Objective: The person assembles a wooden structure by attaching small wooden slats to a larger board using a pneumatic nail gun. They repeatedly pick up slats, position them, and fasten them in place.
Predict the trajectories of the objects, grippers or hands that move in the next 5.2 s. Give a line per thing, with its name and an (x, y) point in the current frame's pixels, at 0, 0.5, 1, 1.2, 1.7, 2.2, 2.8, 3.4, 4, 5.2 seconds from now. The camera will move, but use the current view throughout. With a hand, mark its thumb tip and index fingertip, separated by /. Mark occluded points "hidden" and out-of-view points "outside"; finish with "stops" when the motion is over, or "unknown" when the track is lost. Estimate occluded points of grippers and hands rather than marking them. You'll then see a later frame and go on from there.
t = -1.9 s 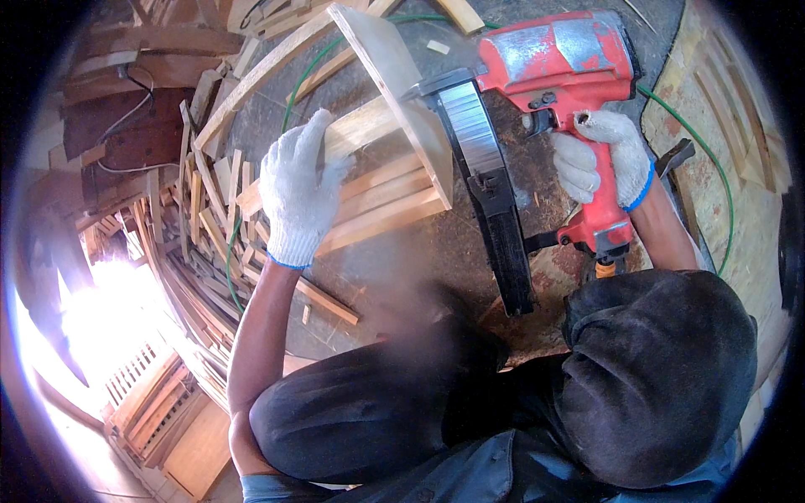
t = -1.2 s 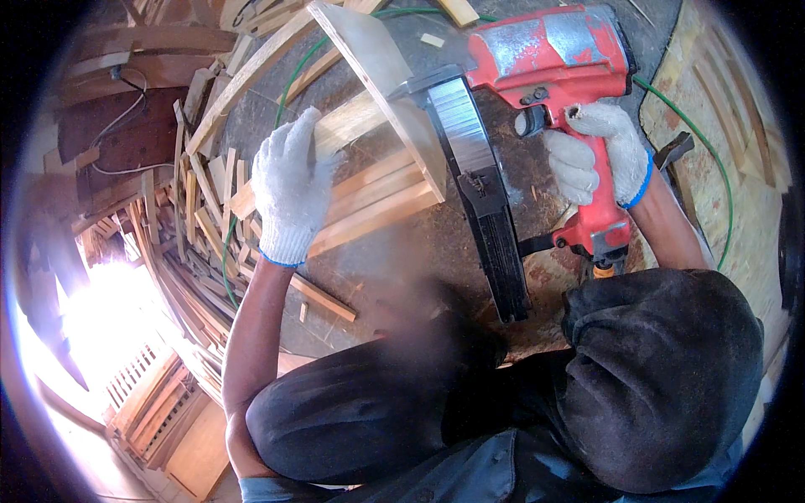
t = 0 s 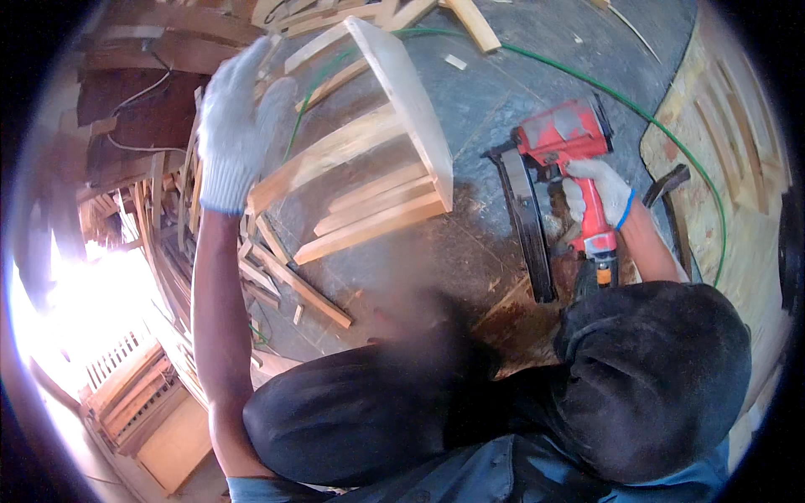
wooden board frame with slats: (396, 126) (396, 126) (396, 126) (396, 126) (469, 184) (398, 50) (377, 58) (393, 105) (410, 119) (407, 125)
green air hose: (421, 30) (385, 52) (471, 50) (529, 72) (243, 82) (239, 137) (446, 88) (338, 25) stops
yellowish wooden slat: (470, 18) (470, 18) (470, 18) (470, 18) (470, 18) (470, 18) (470, 18) (449, 7) (443, 44) (443, 44)
left hand: (293, 91)/(272, 52) (315, 119)/(295, 76) (316, 141)/(321, 124) (301, 145)/(310, 136) (208, 126)/(200, 118) (213, 131)/(211, 127) (315, 134)/(326, 106) (355, 232)/(367, 200) (365, 197)/(375, 189) (365, 87)/(367, 72)
right hand: (569, 162)/(567, 176) (576, 164)/(574, 172) (527, 177)/(543, 172) (398, 219)/(444, 202) (451, 144)/(501, 153) (445, 102)/(451, 78) (470, 98)/(470, 97) outside outside outside

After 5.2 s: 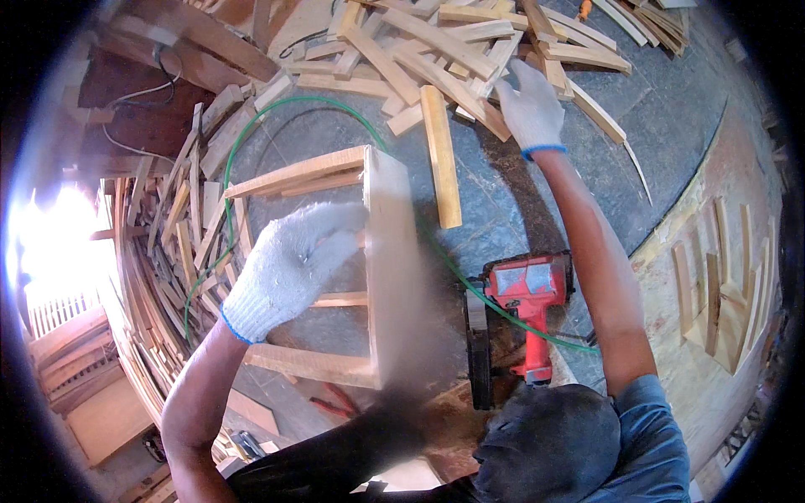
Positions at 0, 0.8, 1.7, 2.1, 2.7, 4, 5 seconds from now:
red pneumatic nail gun: (528, 299) (528, 299) (525, 290) (540, 278) (607, 258) (526, 256) (515, 267)
wooden board frame with slats: (381, 264) (374, 288) stops
pale wooden slat: (518, 78) (376, 267) (295, 240) (308, 236) (315, 233) (319, 227) (309, 226)
left hand: (348, 243)/(355, 215) (391, 294)/(408, 233) (308, 261)/(307, 210) (319, 261)/(317, 205) stops
right hand: (497, 82)/(513, 69) (487, 284)/(479, 265) (521, 306)/(515, 316) (538, 302)/(531, 327) (577, 293)/(576, 286) (528, 279)/(491, 270) (517, 289)/(477, 283)

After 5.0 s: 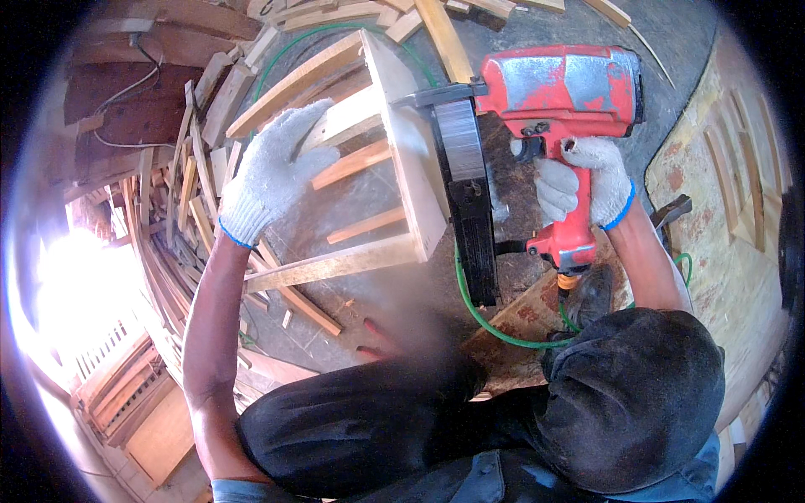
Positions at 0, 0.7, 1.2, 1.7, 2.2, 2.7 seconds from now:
red pneumatic nail gun: (558, 121) (555, 124) (542, 156) (613, 201) stops
wooden board frame with slats: (400, 151) (400, 151) (388, 158) (676, 129) (642, 106) (629, 77)
pale wooden slat: (321, 128) (319, 132) (276, 162) (463, 50) (499, 104) (521, 136)
left hand: (333, 157)/(324, 104) (334, 157)/(326, 106) (288, 183)/(285, 154) (505, 77)/(528, 18) (552, 146)/(578, 92) (498, 168)/(530, 94)
right hand: (569, 142)/(522, 148) (562, 146)/(513, 151) (549, 172)/(542, 179) (644, 141)/(608, 124) (586, 170)/(586, 142) (548, 157)/(551, 165)

